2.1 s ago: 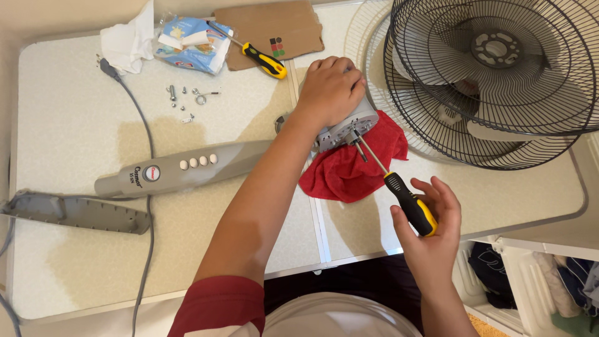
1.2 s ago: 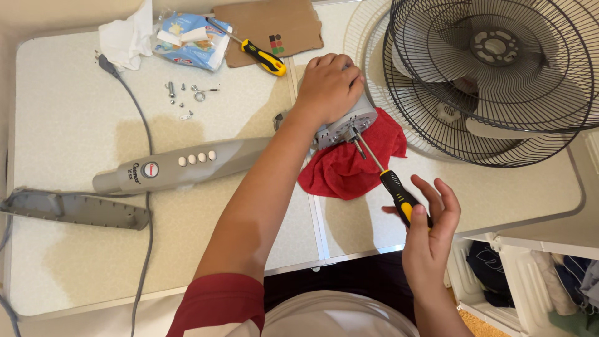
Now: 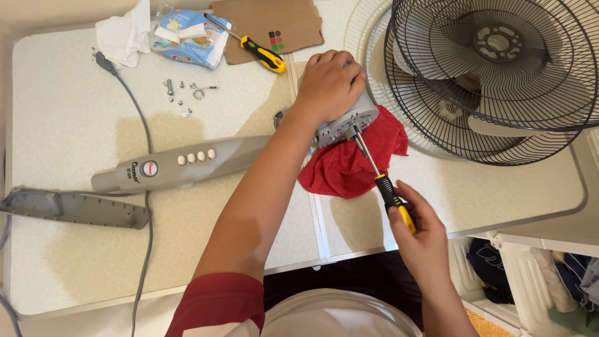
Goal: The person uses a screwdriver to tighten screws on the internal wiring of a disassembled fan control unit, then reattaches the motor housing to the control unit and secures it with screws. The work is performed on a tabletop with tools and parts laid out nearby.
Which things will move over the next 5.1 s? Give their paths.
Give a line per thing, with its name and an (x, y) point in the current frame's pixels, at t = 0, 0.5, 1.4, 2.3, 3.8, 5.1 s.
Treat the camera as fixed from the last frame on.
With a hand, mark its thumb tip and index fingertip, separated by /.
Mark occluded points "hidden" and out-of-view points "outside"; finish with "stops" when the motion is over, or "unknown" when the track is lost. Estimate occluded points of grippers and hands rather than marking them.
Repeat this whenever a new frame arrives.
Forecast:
black and yellow screwdriver: (386, 187) (388, 186) (388, 187) (383, 188) (376, 191) (372, 192)
right hand: (391, 211)/(399, 184) (391, 207)/(407, 177) (389, 203)/(407, 174) (378, 209)/(395, 179) (392, 199)/(373, 186) (385, 197)/(370, 182)

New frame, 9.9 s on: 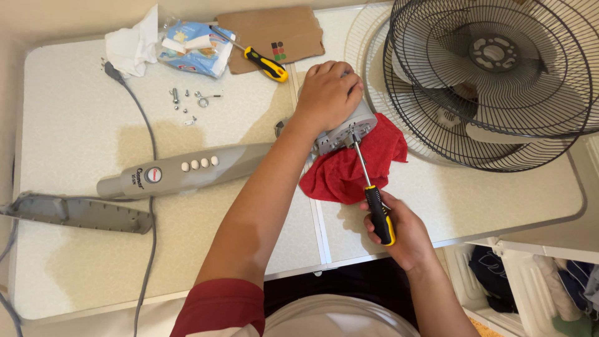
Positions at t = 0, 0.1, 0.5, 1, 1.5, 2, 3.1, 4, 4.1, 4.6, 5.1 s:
black and yellow screwdriver: (373, 197) (372, 197) (374, 196) (372, 197) (378, 195) (371, 197) (381, 198) (368, 145) stops
right hand: (388, 197)/(369, 197) (385, 199)/(367, 191) (378, 201)/(368, 189) (381, 195)/(365, 192) (378, 201)/(372, 182) (378, 200)/(367, 185) (371, 203)/(376, 187) (347, 139)/(360, 132) stops

